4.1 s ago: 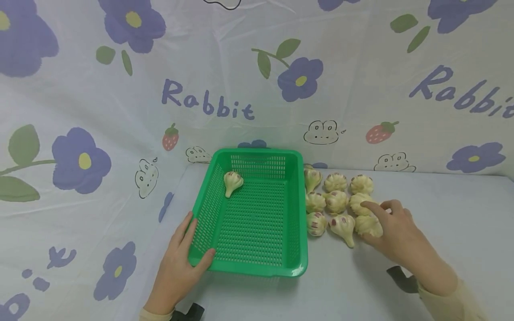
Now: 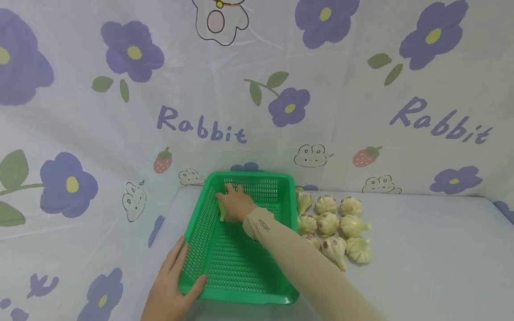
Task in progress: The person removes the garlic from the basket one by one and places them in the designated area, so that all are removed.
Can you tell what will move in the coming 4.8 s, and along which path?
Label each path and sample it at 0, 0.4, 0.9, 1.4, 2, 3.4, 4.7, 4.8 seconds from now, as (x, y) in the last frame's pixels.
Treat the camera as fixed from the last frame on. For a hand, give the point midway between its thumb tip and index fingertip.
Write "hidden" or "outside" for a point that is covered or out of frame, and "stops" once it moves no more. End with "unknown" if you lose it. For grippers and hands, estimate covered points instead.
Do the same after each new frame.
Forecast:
garlic bulb: (222, 207) (224, 211) (226, 213) (227, 208) (223, 199) (281, 212) (321, 267) (317, 270)
right hand: (226, 202) (228, 204) (230, 207) (231, 204) (229, 196) (282, 205) (315, 254) (312, 256)

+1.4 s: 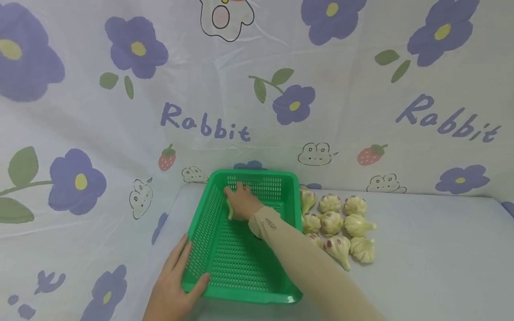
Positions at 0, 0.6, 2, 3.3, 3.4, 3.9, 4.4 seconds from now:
garlic bulb: (230, 206) (226, 197) (286, 211) (326, 266) (322, 269) (312, 275) (311, 275)
right hand: (234, 202) (233, 194) (286, 204) (319, 252) (316, 254) (310, 261) (309, 261)

